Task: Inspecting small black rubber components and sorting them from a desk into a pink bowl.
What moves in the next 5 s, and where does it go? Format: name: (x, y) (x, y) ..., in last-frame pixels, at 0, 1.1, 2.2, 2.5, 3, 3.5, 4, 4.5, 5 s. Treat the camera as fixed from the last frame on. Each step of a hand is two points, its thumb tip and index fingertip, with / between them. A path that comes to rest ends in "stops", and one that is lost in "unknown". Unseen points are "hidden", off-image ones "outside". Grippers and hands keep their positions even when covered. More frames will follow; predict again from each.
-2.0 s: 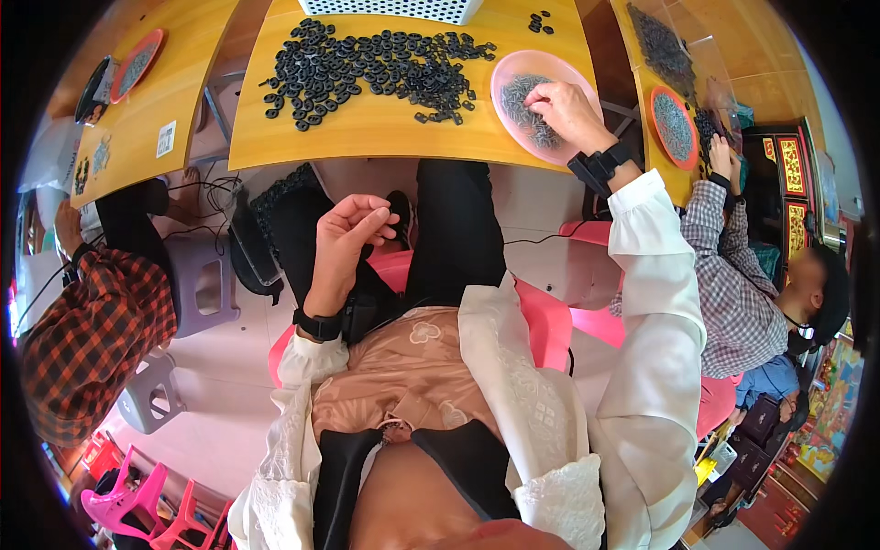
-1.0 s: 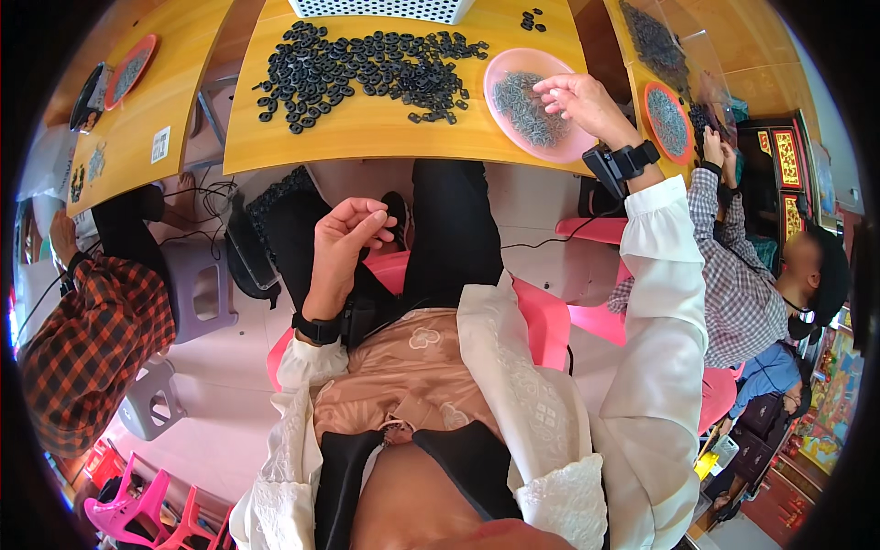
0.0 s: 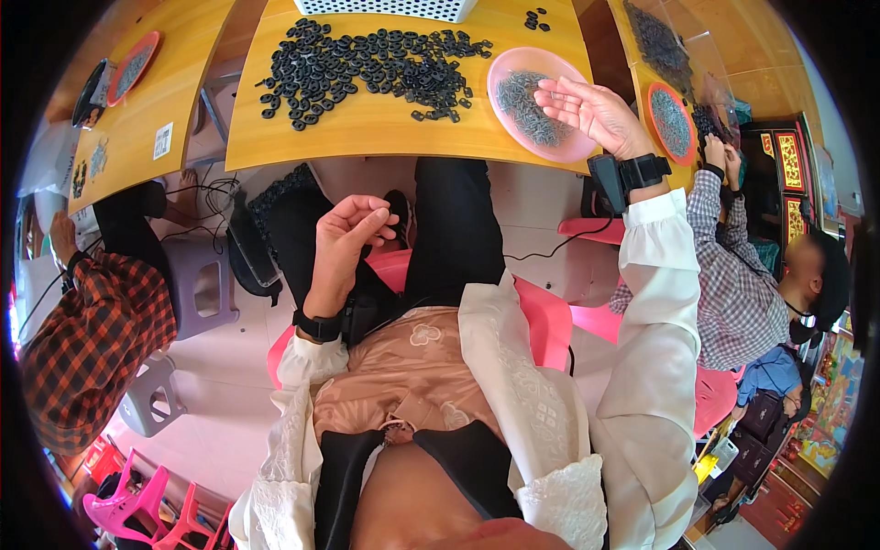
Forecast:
small black plastic insert: hidden (349, 221) (342, 227) (345, 228) (346, 228) (344, 228) (346, 223) (351, 219) (331, 217)
tiny metal spring: hidden (349, 217) (340, 221) (343, 222) (344, 222) (341, 221) (345, 218) (349, 214) (330, 212)
right hand: (566, 91)/(545, 92) (365, 216)/(353, 212) (354, 225)/(344, 210) (354, 225)/(344, 211) (356, 225)/(344, 214) (352, 223)/(343, 210) (352, 220)/(355, 220) (357, 219)/(359, 220) (350, 221)/(352, 222)

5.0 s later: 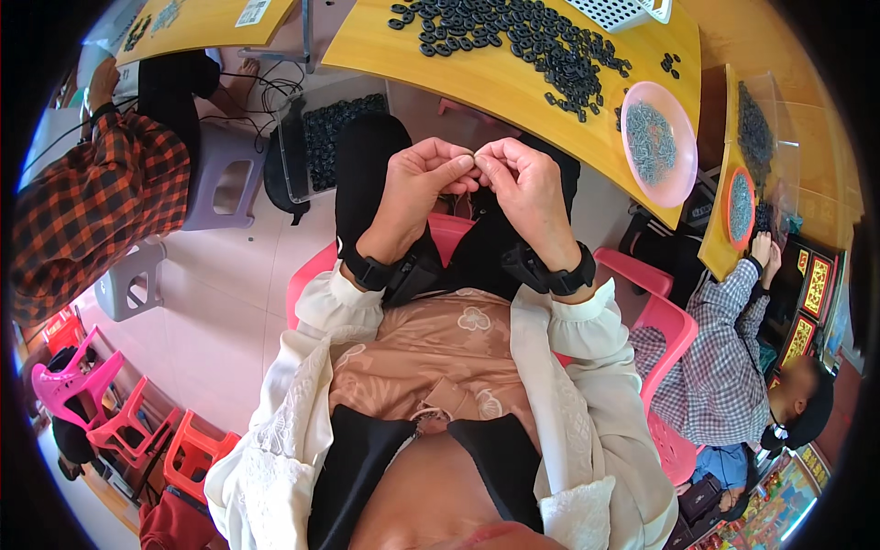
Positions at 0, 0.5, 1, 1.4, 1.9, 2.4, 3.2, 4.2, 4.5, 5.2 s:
small black plastic insert: (467, 154) (448, 141) (442, 143) (442, 143) (436, 142) (439, 143) (443, 146) (446, 150) hidden hidden
tiny metal spring: (469, 148) (451, 136) (446, 138) (446, 138) (439, 137) (442, 138) (445, 142) hidden hidden hidden
black oval shell: hidden hidden (488, 79) (492, 81) (504, 86) (510, 93) (452, 132) (448, 142) (452, 151) (467, 171)
left hand: (466, 168)/(470, 169) (433, 153)/(440, 151) (429, 153)/(437, 152) (429, 153)/(438, 152) (424, 153)/(431, 153) (427, 154)/(433, 153) (435, 158)/(436, 154) (439, 159)/(438, 152) (449, 170)/(455, 146) (466, 193)/(474, 165)
right hand: (485, 168)/(483, 170) (488, 86)/(473, 60) (497, 104)/(500, 81) (495, 98)/(497, 88) (502, 101)/(508, 90) (516, 103)/(515, 99) (473, 142)/(480, 137) (468, 149)/(475, 142) (472, 155)/(479, 139) (487, 173)/(496, 160)

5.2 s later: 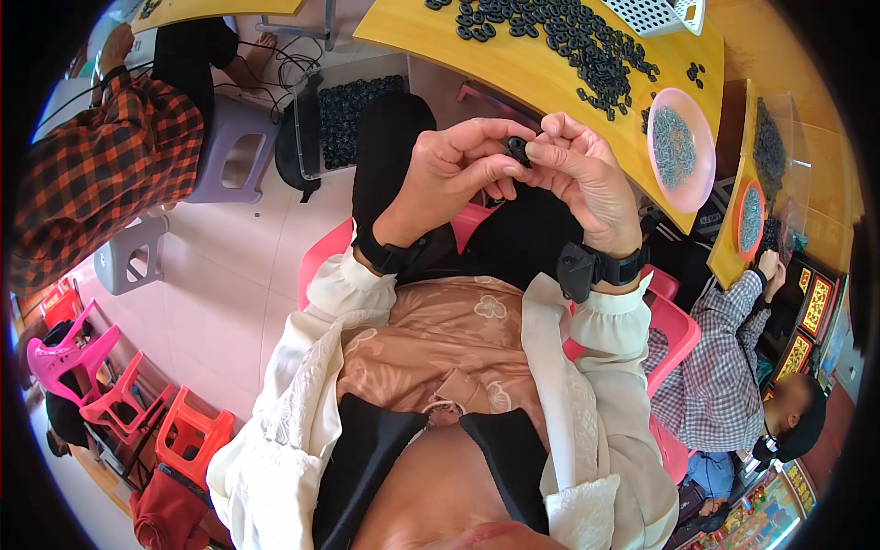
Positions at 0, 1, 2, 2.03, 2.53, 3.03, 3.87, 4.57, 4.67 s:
black oval shell: (518, 150) (508, 134) (509, 147) (508, 147) (504, 137) (498, 134) (511, 157) (502, 161) (503, 157)
left hand: (514, 172)/(524, 144) (510, 159)/(517, 132) (513, 172)/(516, 145) (511, 172)/(514, 145) (508, 160)/(511, 136) (504, 156)/(509, 134) (509, 183)/(518, 158) (511, 181)/(509, 161) (512, 176)/(511, 157)
right hand: (538, 154)/(546, 143) (532, 146)/(564, 152) (532, 158)/(571, 172) (531, 158)/(570, 173) (526, 149)/(565, 174) (525, 150)/(562, 181) (531, 168)/(577, 190) (524, 172)/(568, 199) (526, 170)/(566, 197)

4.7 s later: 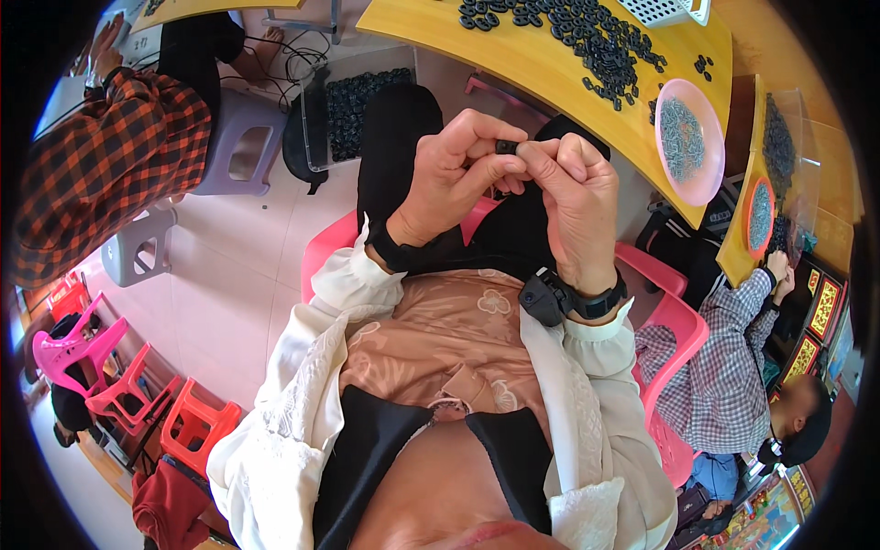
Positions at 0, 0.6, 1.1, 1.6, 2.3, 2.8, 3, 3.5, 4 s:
black oval shell: (506, 147) (502, 123) hidden hidden hidden hidden hidden hidden hidden
left hand: (515, 167)/(513, 147) (484, 118)/(517, 120) (425, 87)/(440, 81) (373, 81)/(388, 74) (516, 119)/(523, 111) (568, 131)/(577, 128) (564, 129)/(573, 127) (572, 133)/(575, 133) (572, 134)/(574, 134)
right hand: (529, 161)/(571, 188) (535, 140)/(549, 151) (538, 141)/(550, 152) (580, 112)/(598, 96) (595, 123)/(598, 116) (594, 153)/(596, 151) (615, 166)/(618, 164) (721, 186)/(725, 185) (715, 183)/(717, 184)

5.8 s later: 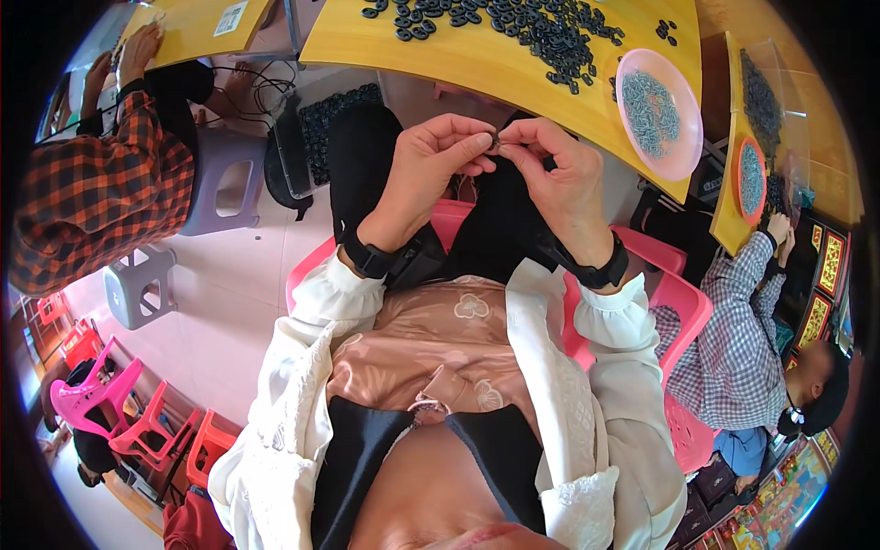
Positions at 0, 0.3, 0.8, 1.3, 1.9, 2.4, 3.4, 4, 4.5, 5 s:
small black plastic insert: (494, 143) (496, 144) (499, 143) (481, 133) (460, 121) (430, 106) (413, 111) (425, 107) (430, 108) (435, 107)
tiny metal spring: (498, 140) (499, 140) (500, 139) (485, 128) (467, 114) (435, 99) (419, 104) (430, 101) (435, 102) hidden
black oval shell: hidden hidden hidden hidden hidden (444, 25) (464, 55) (448, 86) (449, 92) (443, 99)
right hand: (510, 157)/(513, 144) (513, 157)/(515, 141) (512, 155)/(518, 139) (501, 151)/(523, 146) (513, 97)/(509, 75) (479, 67)/(463, 39) (470, 70)/(471, 57) (464, 103)/(458, 85) (465, 110)/(462, 93) (454, 115)/(454, 95)

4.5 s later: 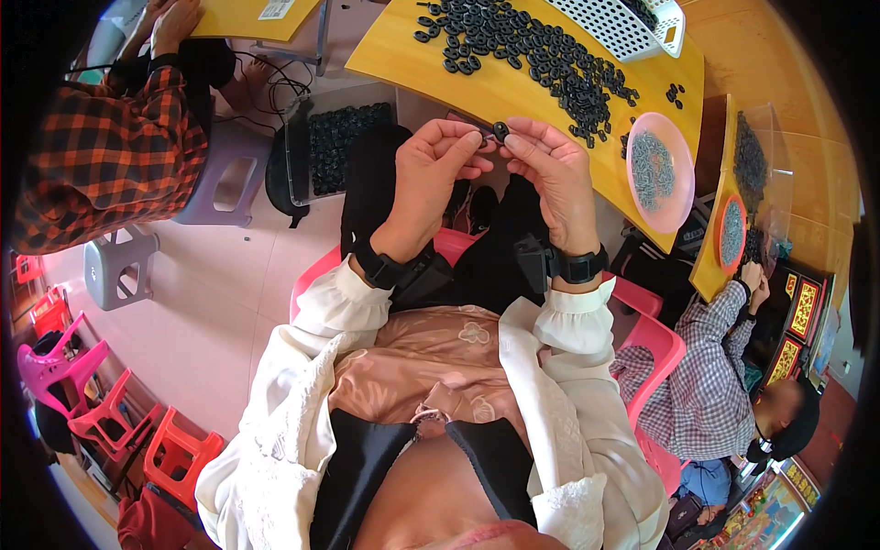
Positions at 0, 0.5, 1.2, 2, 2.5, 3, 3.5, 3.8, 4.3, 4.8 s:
black oval shell: (500, 131) (497, 136) (500, 136) (499, 139) (513, 146) (518, 169) (515, 181) (513, 180) (516, 182) (493, 203)
left hand: (473, 146)/(476, 145) (477, 147)/(478, 148) (484, 152)/(479, 144) (487, 151)/(482, 142) (507, 168)/(508, 141) (512, 194)/(526, 170) (512, 205)/(526, 183) (511, 207)/(526, 185) (511, 201)/(526, 184) (490, 228)/(508, 214)
right hand: (514, 150)/(510, 133) (506, 153)/(505, 134) (513, 154)/(515, 129) (512, 157)/(517, 130) (529, 164)/(533, 133) (534, 185)/(536, 147) (529, 196)/(528, 154) (528, 197)/(528, 154) (532, 199)/(536, 156) (512, 224)/(526, 196)

